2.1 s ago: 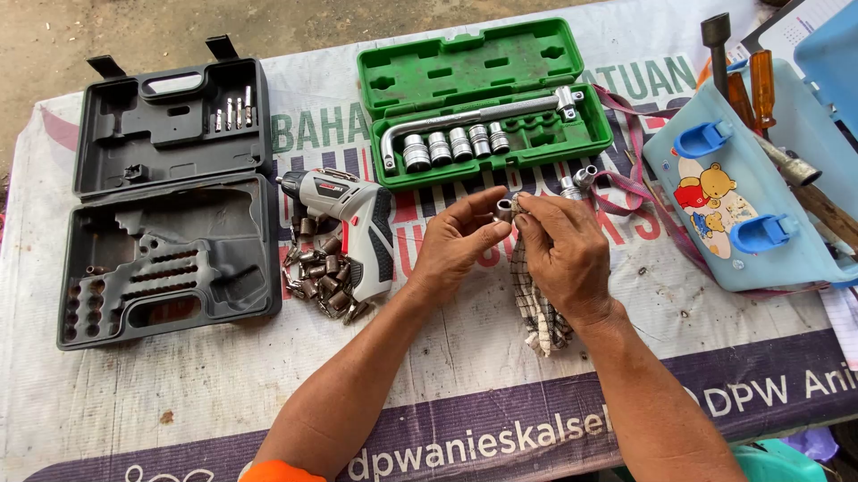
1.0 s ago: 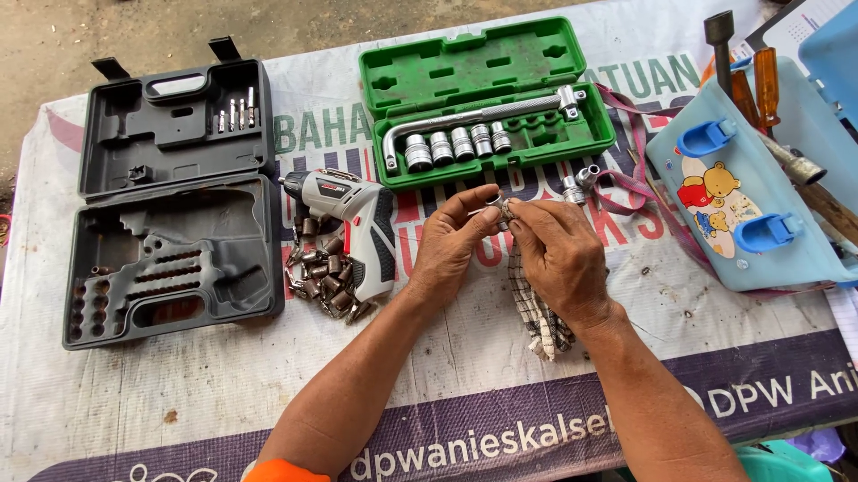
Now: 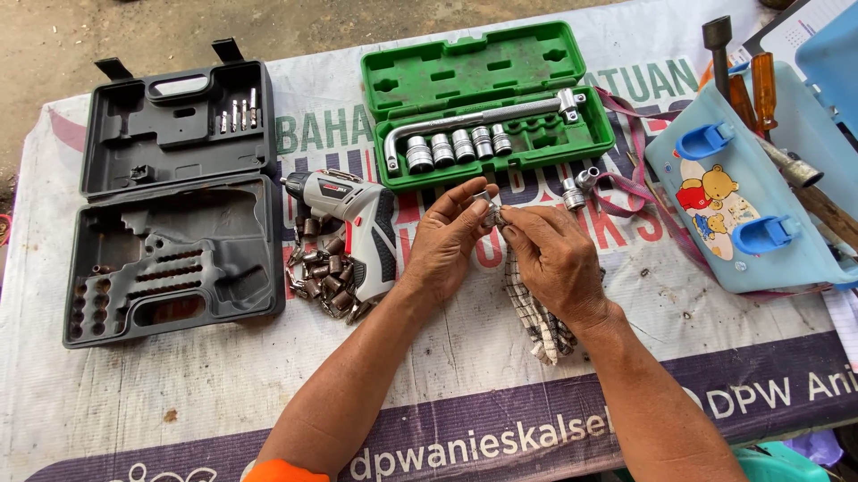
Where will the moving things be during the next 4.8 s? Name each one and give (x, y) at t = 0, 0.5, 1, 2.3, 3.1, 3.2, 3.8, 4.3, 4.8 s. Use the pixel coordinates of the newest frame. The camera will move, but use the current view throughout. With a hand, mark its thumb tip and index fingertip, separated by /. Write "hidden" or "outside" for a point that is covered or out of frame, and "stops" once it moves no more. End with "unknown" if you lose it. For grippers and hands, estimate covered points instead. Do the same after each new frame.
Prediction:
small chrome socket: (485, 205) (491, 205) (490, 206) (502, 201) (494, 213) (498, 217) (501, 201) stops
checkered cloth rag: (538, 311) (538, 310) (538, 310) (534, 297) (538, 308) (537, 306) (527, 294) (530, 302) (531, 302)
left hand: (485, 203)/(483, 180) (495, 209)/(490, 183) (487, 206)/(487, 187) (486, 204)/(498, 191) (496, 219)/(488, 190) (500, 223)/(493, 193) (485, 207)/(473, 186) (494, 210)/(497, 191) (498, 211)/(499, 191)
right hand: (507, 225)/(502, 212) (510, 224)/(506, 211) (512, 221)/(510, 208) (523, 215)/(522, 204) (514, 221)/(509, 213) (521, 212)/(515, 204) (519, 214)/(526, 198) (509, 222)/(510, 209) (516, 219)/(517, 206)

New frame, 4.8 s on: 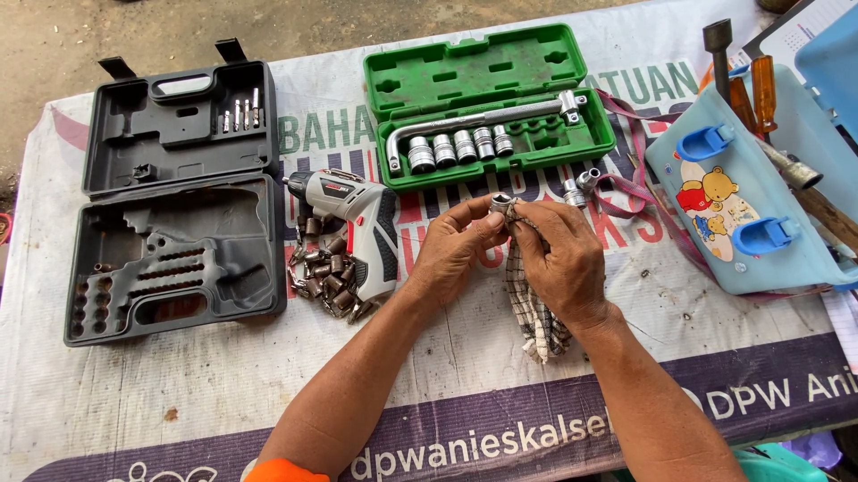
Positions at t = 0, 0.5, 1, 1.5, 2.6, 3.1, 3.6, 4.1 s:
left hand: (500, 212)/(501, 192) (494, 211)/(494, 189) (497, 214)/(487, 188) (506, 223)/(502, 194) (508, 227)/(499, 203) (495, 212)/(492, 197) (510, 222)/(509, 203) (503, 216)/(506, 202)
right hand: (517, 219)/(518, 206) (515, 223)/(514, 209) (516, 221)/(519, 208) (523, 215)/(522, 202) (530, 217)/(534, 200) (529, 214)/(527, 204) (521, 217)/(523, 207) (523, 215)/(520, 210)

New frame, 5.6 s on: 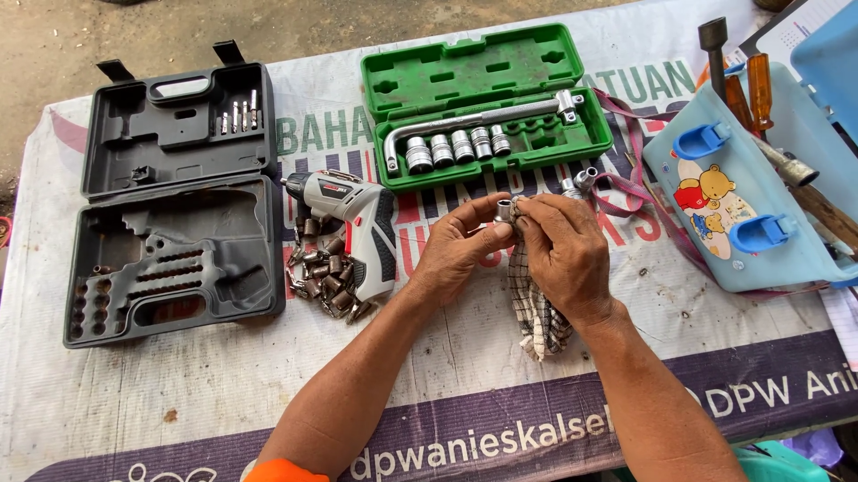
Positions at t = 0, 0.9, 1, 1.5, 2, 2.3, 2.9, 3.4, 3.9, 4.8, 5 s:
left hand: (507, 227)/(503, 194) (499, 217)/(500, 188) (495, 212)/(498, 184) (492, 212)/(493, 185) (496, 212)/(493, 185) (501, 217)/(497, 188) (498, 216)/(495, 188) (498, 212)/(496, 188) (487, 208)/(489, 185) (483, 206)/(485, 181) (488, 209)/(491, 185)

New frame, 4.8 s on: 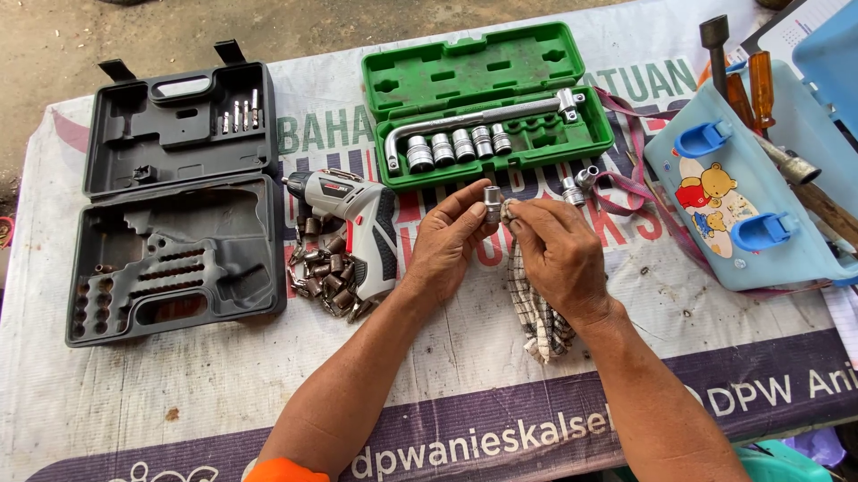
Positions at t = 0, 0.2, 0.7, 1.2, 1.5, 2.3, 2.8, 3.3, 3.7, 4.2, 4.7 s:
left hand: (484, 205)/(486, 181) (489, 208)/(492, 184) (495, 211)/(493, 184) (495, 210)/(495, 184) (495, 212)/(494, 186) (496, 211)/(497, 185) (492, 208)/(490, 183) (497, 212)/(494, 188) (503, 216)/(497, 187) (511, 229)/(495, 189) (509, 219)/(497, 192)

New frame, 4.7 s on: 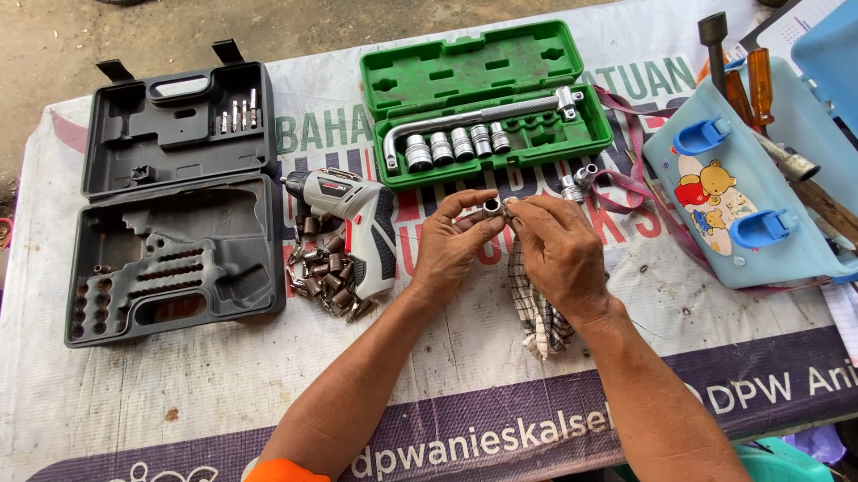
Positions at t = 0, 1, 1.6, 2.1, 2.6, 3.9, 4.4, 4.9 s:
left hand: (508, 217)/(495, 190) (492, 210)/(493, 184) (491, 208)/(491, 186) (496, 211)/(492, 186) (489, 205)/(492, 185) (479, 200)/(481, 181) (482, 200)/(480, 180) (486, 206)/(481, 183)

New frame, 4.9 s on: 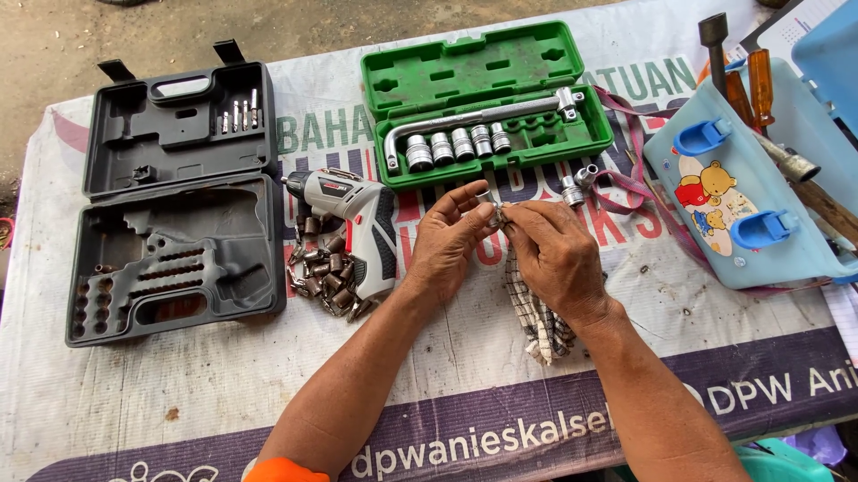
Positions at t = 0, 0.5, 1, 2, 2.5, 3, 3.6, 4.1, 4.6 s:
left hand: (487, 207)/(482, 184) (485, 202)/(483, 182) (481, 202)/(485, 188) (485, 202)/(490, 194) (497, 208)/(498, 193) (494, 207)/(497, 189) (483, 203)/(480, 182) (491, 206)/(486, 187) (493, 205)/(496, 206)

